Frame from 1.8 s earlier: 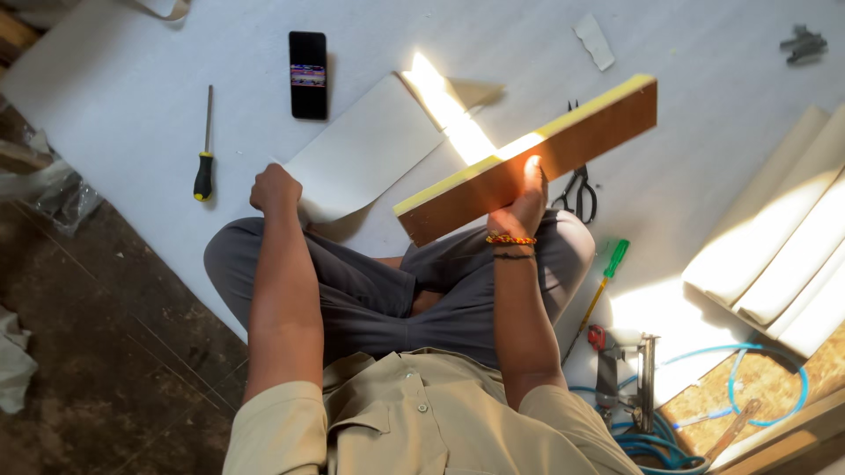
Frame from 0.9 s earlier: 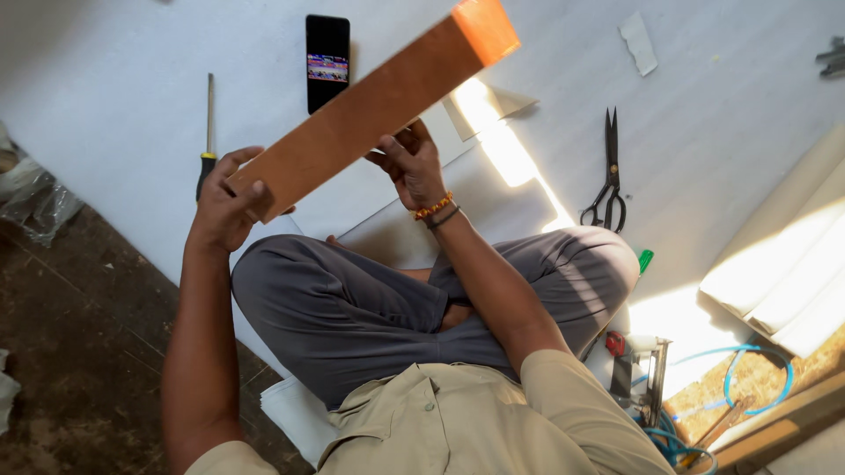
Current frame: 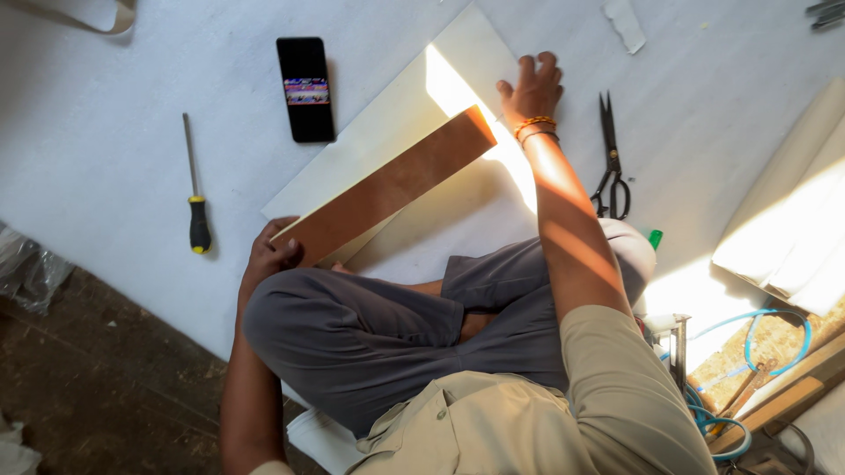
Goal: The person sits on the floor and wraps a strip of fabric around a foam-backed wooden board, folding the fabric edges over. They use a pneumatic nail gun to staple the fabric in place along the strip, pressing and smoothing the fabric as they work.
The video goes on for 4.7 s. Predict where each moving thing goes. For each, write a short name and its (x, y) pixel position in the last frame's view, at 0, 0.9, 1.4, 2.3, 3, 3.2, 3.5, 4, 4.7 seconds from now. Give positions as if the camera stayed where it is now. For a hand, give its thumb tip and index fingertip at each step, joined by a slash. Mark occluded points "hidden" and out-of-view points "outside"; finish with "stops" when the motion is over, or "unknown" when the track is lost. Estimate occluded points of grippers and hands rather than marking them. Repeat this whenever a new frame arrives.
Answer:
foam-backed wooden board: (388, 189) (416, 155) (416, 155) (400, 189) (411, 183) (409, 184) (407, 183) stops
cream fabric strip: (389, 139) (389, 134) (396, 136) (392, 158) stops
left hand: (299, 237)/(300, 222) (279, 243)/(270, 244) (311, 245)/(292, 248) (299, 238)/(301, 239) (283, 235)/(283, 229) (274, 235)/(279, 228) (295, 237)/(300, 232) (294, 237)/(299, 232) (304, 236)/(297, 233)
right hand: (496, 72)/(518, 50) (508, 39)/(513, 42) (524, 110)/(530, 105) (487, 124)/(500, 140) (497, 128)/(504, 139) (496, 131)/(505, 140) (495, 129)/(501, 136) (493, 130)/(498, 133) (489, 146)/(499, 137)

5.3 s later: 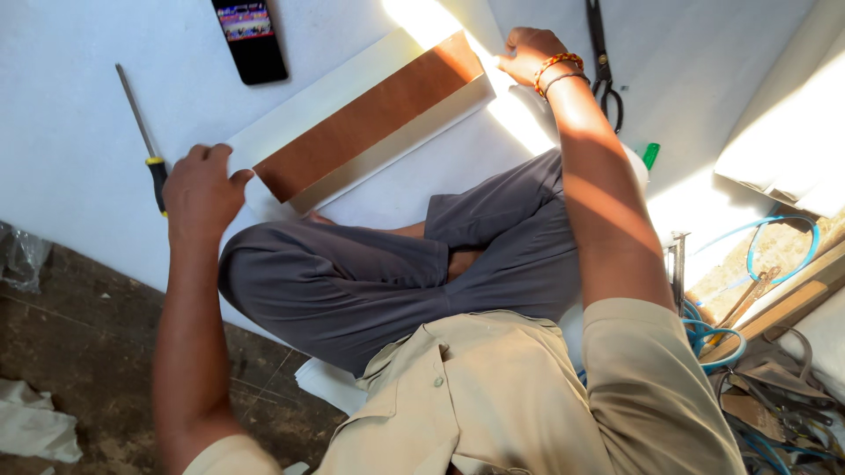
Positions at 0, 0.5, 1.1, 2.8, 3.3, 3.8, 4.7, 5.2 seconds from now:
foam-backed wooden board: (370, 119) (347, 134) (347, 124) hidden hidden hidden (358, 148) (337, 149)
cream fabric strip: (357, 82) (331, 105) (327, 100) (343, 101) (347, 100) (349, 93) (346, 103) (342, 97)
left hand: (252, 172)/(229, 153) (420, 69)/(405, 39) (431, 48)/(404, 18) unknown
right hand: (491, 62)/(511, 50) (508, 68)/(519, 53) (483, 86)/(495, 63) (489, 97)/(488, 88) (476, 73)/(495, 72) (475, 75)/(485, 64) (466, 78)/(470, 77) (641, 69)/(645, 63)

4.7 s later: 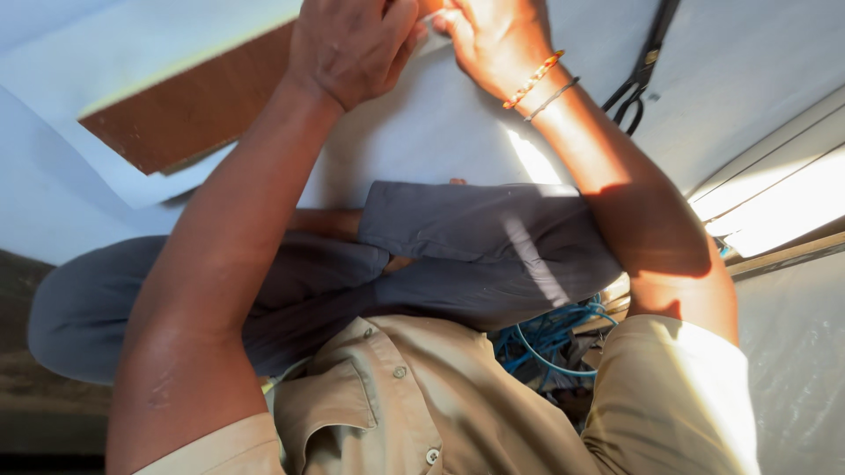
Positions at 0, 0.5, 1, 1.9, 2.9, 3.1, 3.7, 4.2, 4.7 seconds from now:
foam-backed wooden board: (271, 77) (241, 83) (244, 70) (266, 68) (268, 71) (271, 67) (283, 60) (290, 58) (298, 57)
cream fabric strip: (244, 24) (231, 19) (225, 17) (240, 7) (242, 10) (241, 5) (250, 0) outside outside
grey and red pneumatic staple gun: (599, 269) (599, 269) (586, 268) (562, 58) (670, 24) (736, 31) (705, 62) stops
left hand: (402, 39)/(395, 24) (371, 32)/(385, 39) (370, 28)/(379, 30) (406, 29)/(409, 19) (413, 22)/(413, 5) (415, 18)/outside (413, 9)/outside (415, 8)/outside outside
right hand: (446, 18)/(451, 18) (666, 100)/(675, 95) (547, 264)/(578, 267) (559, 118)/(583, 75) (638, 81)/(684, 43) (689, 82)/(750, 47) outside outside outside

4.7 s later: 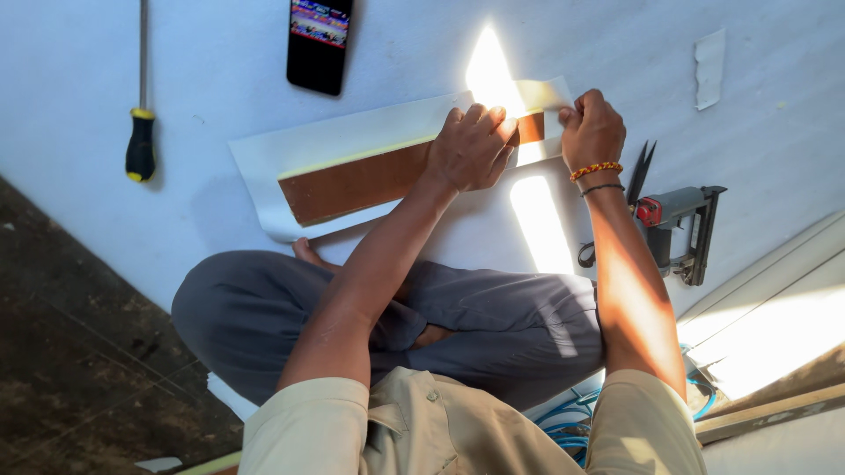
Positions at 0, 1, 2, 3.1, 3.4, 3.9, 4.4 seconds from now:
foam-backed wooden board: (409, 169) (426, 159) (430, 157) (417, 153) (415, 151) (429, 157) (426, 159)
cream fabric strip: (400, 129) (415, 125) (426, 126) (408, 128) (411, 126) stops
grey and red pneumatic staple gun: (676, 224) (676, 224) (676, 224) (676, 224) (676, 224) (718, 224) (594, 135)
left hand: (508, 150)/(511, 123) (517, 103)/(512, 70) (507, 126)/(515, 121) (495, 145)/(504, 128) (496, 144)/(505, 127) (517, 142)/(518, 125) (519, 140)/(517, 130)
right hand: (566, 106)/(580, 109) (560, 81)/(555, 80) (542, 112)/(541, 113) (604, 306)/(615, 311) (637, 282)/(661, 282) (683, 238)/(697, 240) (589, 167)/(596, 156)

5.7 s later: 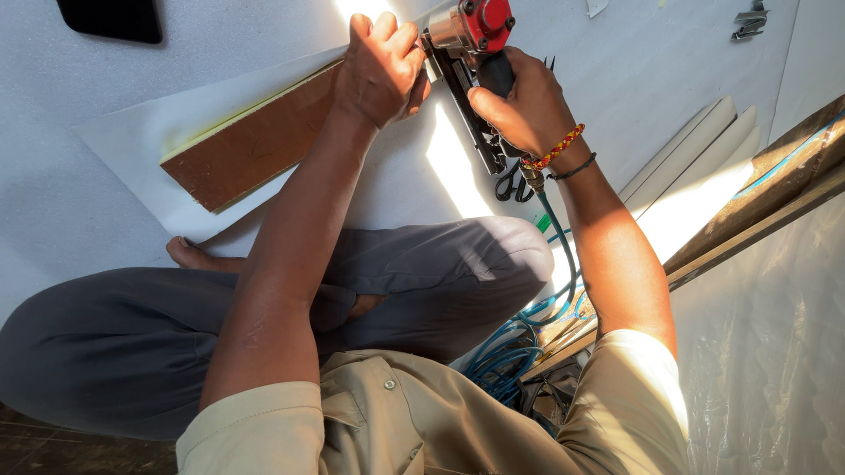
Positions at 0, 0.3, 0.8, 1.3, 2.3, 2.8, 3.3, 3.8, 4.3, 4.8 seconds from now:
foam-backed wooden board: (310, 110) (310, 109) (310, 110) (316, 105) (363, 83) (396, 73) (396, 88) (389, 78) (385, 114) (392, 123)
cream fabric strip: (284, 77) (284, 76) (283, 77) (293, 69) (328, 58) (351, 59) (357, 68) (346, 66) (327, 107) (408, 125)
grey and red pneumatic staple gun: (473, 63) (472, 60) (475, 59) (581, 151) (575, 162) stops
left hand: (418, 75)/(409, 68) (419, 72)/(408, 67) (422, 73)/(410, 67) (421, 69)/(410, 62) (476, 12)/outside (330, 175)/(366, 121) (353, 165)/(377, 123) (358, 190)/(387, 108) (357, 150)/(384, 103) (366, 143)/(386, 102)
right hand: (475, 94)/(487, 73) (473, 92)/(485, 72) (481, 95)/(495, 77) (559, 172)/(586, 150) outside unknown

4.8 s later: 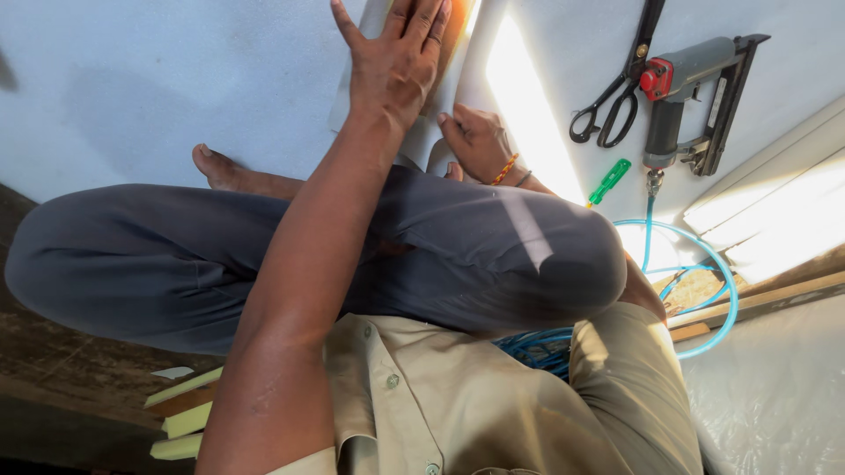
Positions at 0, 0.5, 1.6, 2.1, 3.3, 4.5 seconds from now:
foam-backed wooden board: (449, 29) (444, 15) outside outside outside outside
cream fabric strip: (469, 33) (448, 44) (463, 20) (472, 12) outside outside
grey and red pneumatic staple gun: (696, 98) (696, 98) (695, 85) (615, 96) (562, 69) (670, 147)
left hand: (417, 54)/(443, 0) (408, 68)/(443, 5) (439, 69)/(437, 48) (443, 62)/(443, 14) (445, 63)/(447, 42) (395, 51)/(377, 49)
right hand: (441, 118)/(454, 130) (415, 122)/(418, 111) (641, 101)/(692, 93) (605, 132)/(632, 98) (567, 98)/(580, 67) (381, 17)/outside

